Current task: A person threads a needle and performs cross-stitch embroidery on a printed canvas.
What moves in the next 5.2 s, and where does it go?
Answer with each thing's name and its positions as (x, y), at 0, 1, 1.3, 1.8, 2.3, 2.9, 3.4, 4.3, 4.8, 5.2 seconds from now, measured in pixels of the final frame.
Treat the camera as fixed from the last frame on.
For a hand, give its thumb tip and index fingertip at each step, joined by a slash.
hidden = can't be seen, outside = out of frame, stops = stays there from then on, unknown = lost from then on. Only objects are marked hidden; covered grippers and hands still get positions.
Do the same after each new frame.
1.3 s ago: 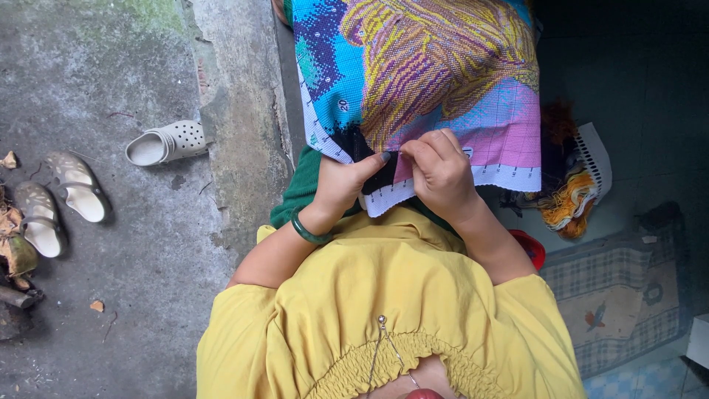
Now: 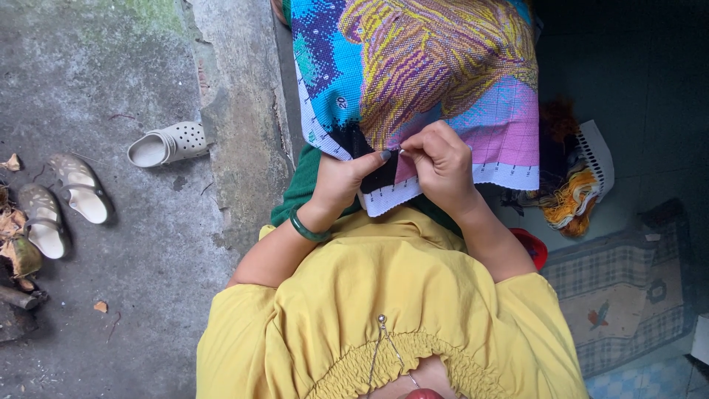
right hand: (405, 141)/(403, 148) (404, 144)/(402, 148) (404, 144)/(402, 148) (404, 147)/(401, 149) (402, 146)/(403, 148) (397, 143)/(401, 147) (399, 142)/(401, 146) (411, 149)/(416, 145) stops

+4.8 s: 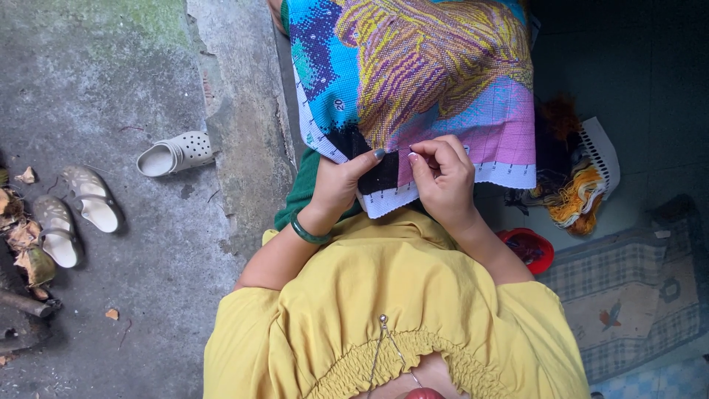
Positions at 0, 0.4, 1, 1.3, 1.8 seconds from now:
left hand: (385, 145)/(370, 118) (386, 146)/(371, 118) (388, 145)/(373, 119) (386, 144)/(375, 124) (382, 145)/(382, 131)
right hand: (414, 153)/(412, 148) (414, 154)/(411, 148) (414, 153)/(411, 148) (414, 153)/(412, 148) (406, 162)/(421, 132)

